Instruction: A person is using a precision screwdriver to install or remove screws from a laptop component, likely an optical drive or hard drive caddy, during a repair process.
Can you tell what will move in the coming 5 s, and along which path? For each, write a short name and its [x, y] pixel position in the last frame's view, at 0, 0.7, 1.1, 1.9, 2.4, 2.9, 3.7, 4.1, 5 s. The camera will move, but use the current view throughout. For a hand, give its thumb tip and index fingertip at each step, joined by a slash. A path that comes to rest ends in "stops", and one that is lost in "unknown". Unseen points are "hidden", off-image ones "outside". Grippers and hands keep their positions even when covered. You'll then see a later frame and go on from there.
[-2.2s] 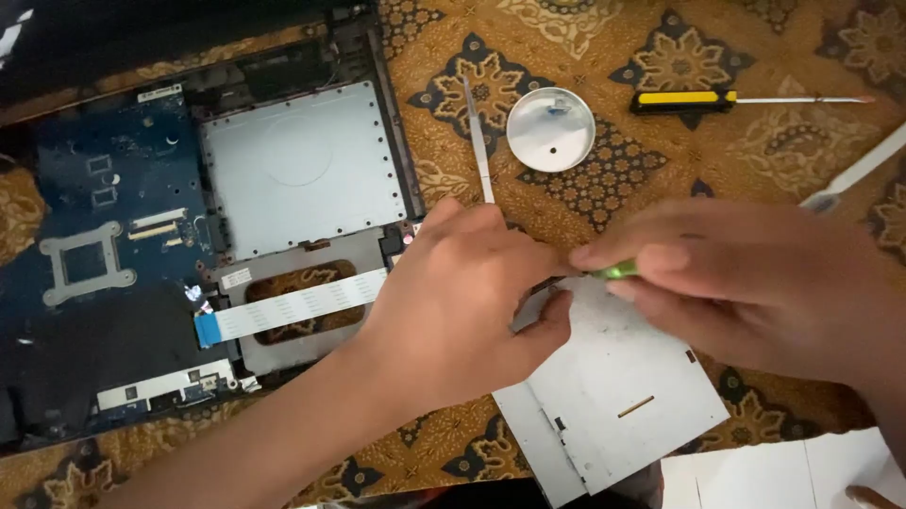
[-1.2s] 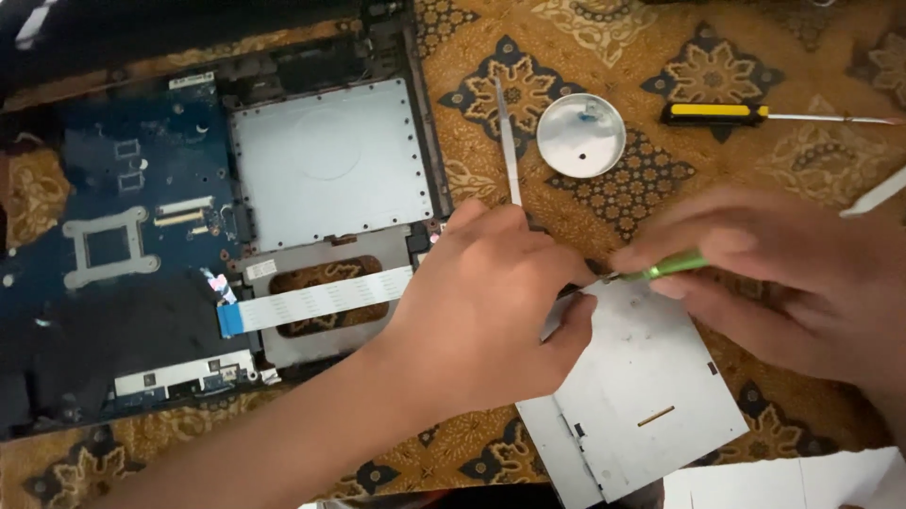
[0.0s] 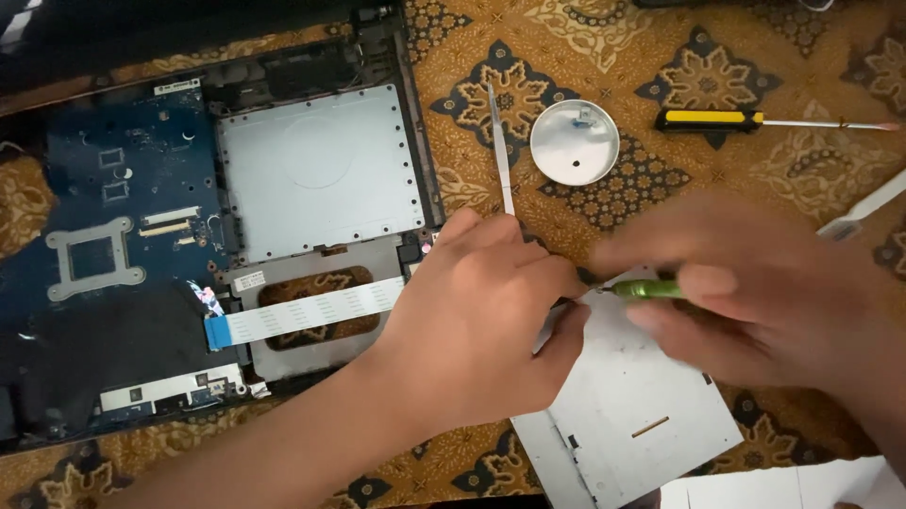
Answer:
silver laptop optical drive: [619, 393] [616, 388] [614, 385] [619, 384] [629, 388] [627, 398] [632, 397] [639, 398] [679, 395]
green precision screwdriver: [660, 288] [675, 292] [700, 270] [690, 291] [699, 250] [688, 287] [758, 291] outside [779, 210]
left hand: [578, 309]/[551, 322] [575, 307]/[536, 329] [573, 308]/[542, 324] [596, 333]/[546, 311] [609, 344]/[543, 315] [615, 355]/[542, 318] [622, 377]/[541, 314] [642, 412]/[541, 313] [688, 405]/[638, 268]
right hand: [653, 316]/[684, 285] [613, 287]/[643, 330] [630, 300]/[697, 283] [604, 299]/[668, 323] [613, 290]/[716, 218] [629, 317]/[699, 238] [624, 288]/[796, 238] [762, 200]/[780, 197] [715, 323]/[680, 266]

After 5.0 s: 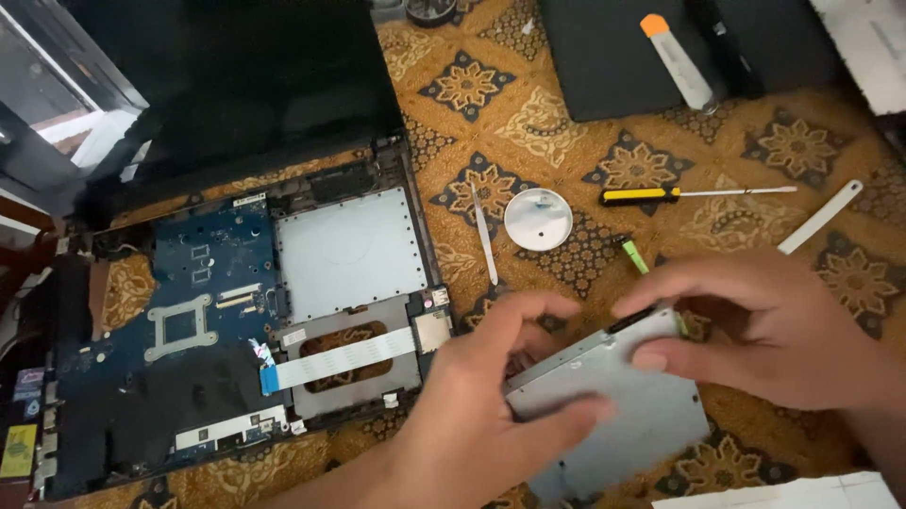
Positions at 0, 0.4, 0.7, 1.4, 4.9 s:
silver laptop optical drive: [614, 403] [618, 383] [626, 393] [637, 419] [605, 372]
left hand: [603, 400]/[575, 309] [605, 397]/[608, 360] [609, 397]/[616, 371] [593, 448]/[634, 388] [597, 379]/[603, 370]
right hand: [640, 348]/[613, 307] [662, 386]/[638, 329] [663, 398]/[635, 365] [663, 461]/[627, 385] unknown

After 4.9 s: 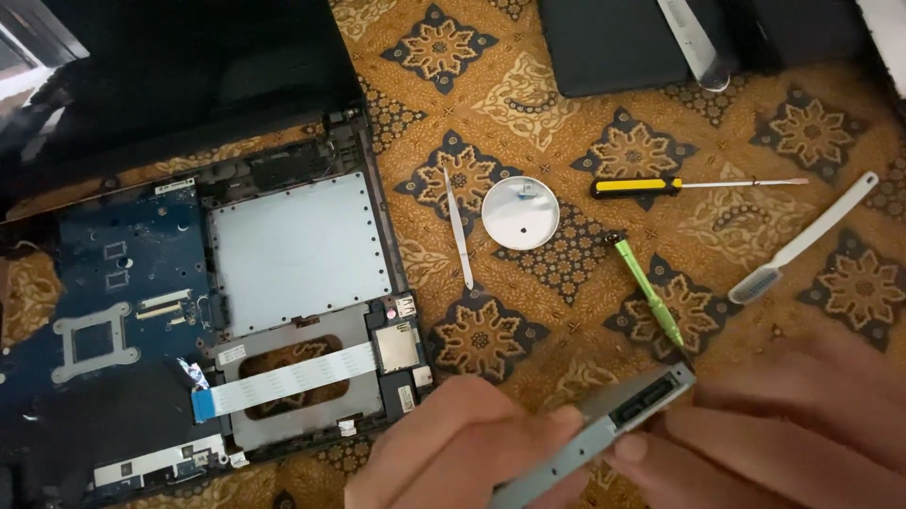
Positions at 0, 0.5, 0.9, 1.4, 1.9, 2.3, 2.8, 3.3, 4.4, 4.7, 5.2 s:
silver laptop optical drive: [602, 430] [593, 414] [600, 415] [591, 414] [590, 413] [585, 417] [607, 441] [598, 460] [601, 439] [594, 432] [590, 439]
left hand: [591, 440]/[598, 425] [571, 460]/[570, 430] [568, 430]/[514, 486] [569, 437]/[505, 501] [572, 444]/outside [552, 452]/[504, 499] [567, 440]/[548, 500] [579, 445]/[564, 499] [603, 508]/[610, 484] outside/[604, 489] outside/[587, 463]

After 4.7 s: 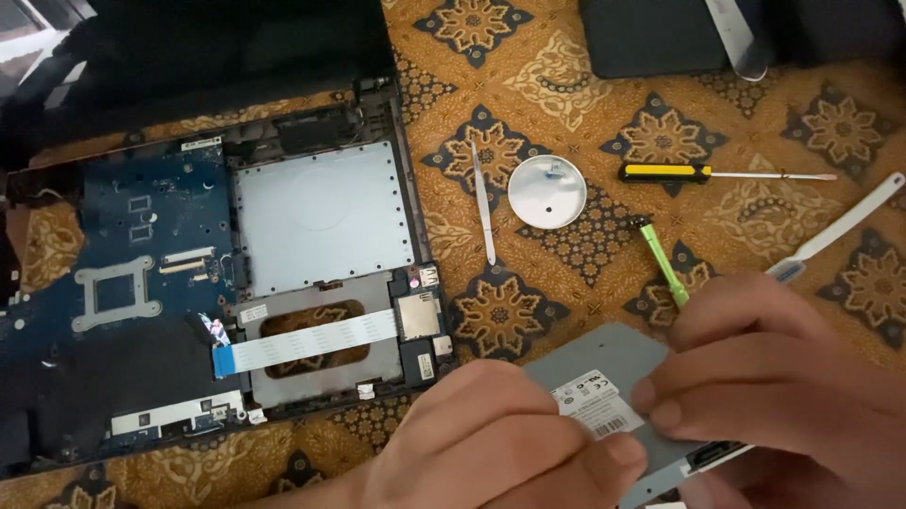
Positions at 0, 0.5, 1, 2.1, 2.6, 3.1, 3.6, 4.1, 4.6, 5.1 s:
silver laptop optical drive: [623, 407] [621, 413] [643, 404] [604, 396] [607, 402] [594, 388] [597, 402] [626, 380] [648, 389] [636, 384]
green precision screwdriver: [668, 273] [668, 273] [668, 273] [800, 223] [797, 233] [690, 281] [616, 284] stops
left hand: [622, 490]/[639, 459] outside/[629, 429] [617, 409]/[575, 463] [591, 425]/[597, 352] [594, 434]/[600, 361] [579, 423]/[585, 351] [571, 440]/[569, 360] [538, 338]/[542, 310] [556, 350]/[563, 351] [585, 388]/[588, 351]
right hand: [681, 504]/[651, 403] [697, 464]/[670, 404] [769, 459]/[746, 357] [758, 267]/[757, 264] [761, 248]/[754, 242] [708, 317]/[702, 277] [725, 375]/[680, 298] [696, 351]/[678, 321] [712, 353]/[696, 327] [717, 353]/[681, 325]

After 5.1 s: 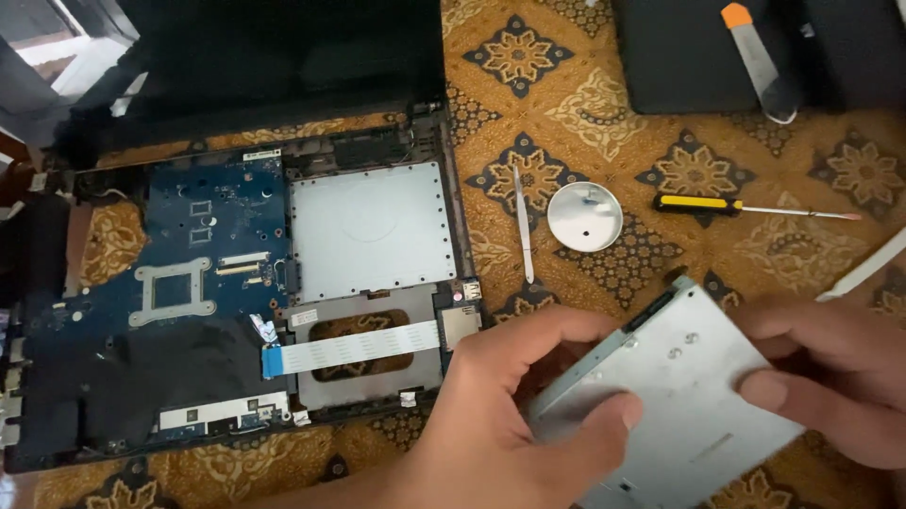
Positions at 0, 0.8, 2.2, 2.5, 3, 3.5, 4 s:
silver laptop optical drive: [671, 399] [632, 388] [610, 369] [612, 366] [582, 348] [565, 358] [567, 349]
green precision screwdriver: [677, 276] hidden [816, 382] [807, 396] [762, 364] [748, 359] [680, 341]
left hand: [637, 395]/[635, 361] [619, 363]/[617, 296] [598, 339]/[600, 286] [601, 340]/[599, 284] [585, 359]/[574, 322] [584, 370]/[557, 341] [583, 370]/[559, 334]
right hand: [745, 374]/[708, 347] [765, 308]/[759, 306] [793, 402]/[819, 363] [756, 379]/[800, 347] [706, 372]/[688, 338] [699, 377]/[678, 312] [689, 374]/[663, 324]

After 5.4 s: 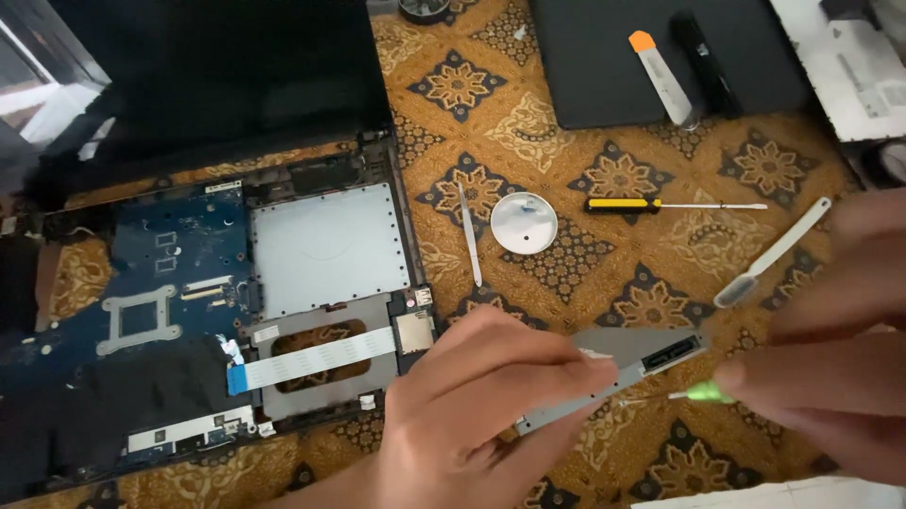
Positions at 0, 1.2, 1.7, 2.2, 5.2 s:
silver laptop optical drive: [627, 365] [617, 371] [597, 365] [589, 360] [553, 386]
green precision screwdriver: [712, 392] [694, 403] [679, 392] [660, 378] [580, 301]
left hand: [587, 407]/[599, 363] [590, 410]/[597, 364] [589, 391]/[589, 342] [586, 390]/[584, 340] [571, 403]/[570, 353]
right hand: [778, 421]/[724, 364] [715, 400]/[774, 422] unknown

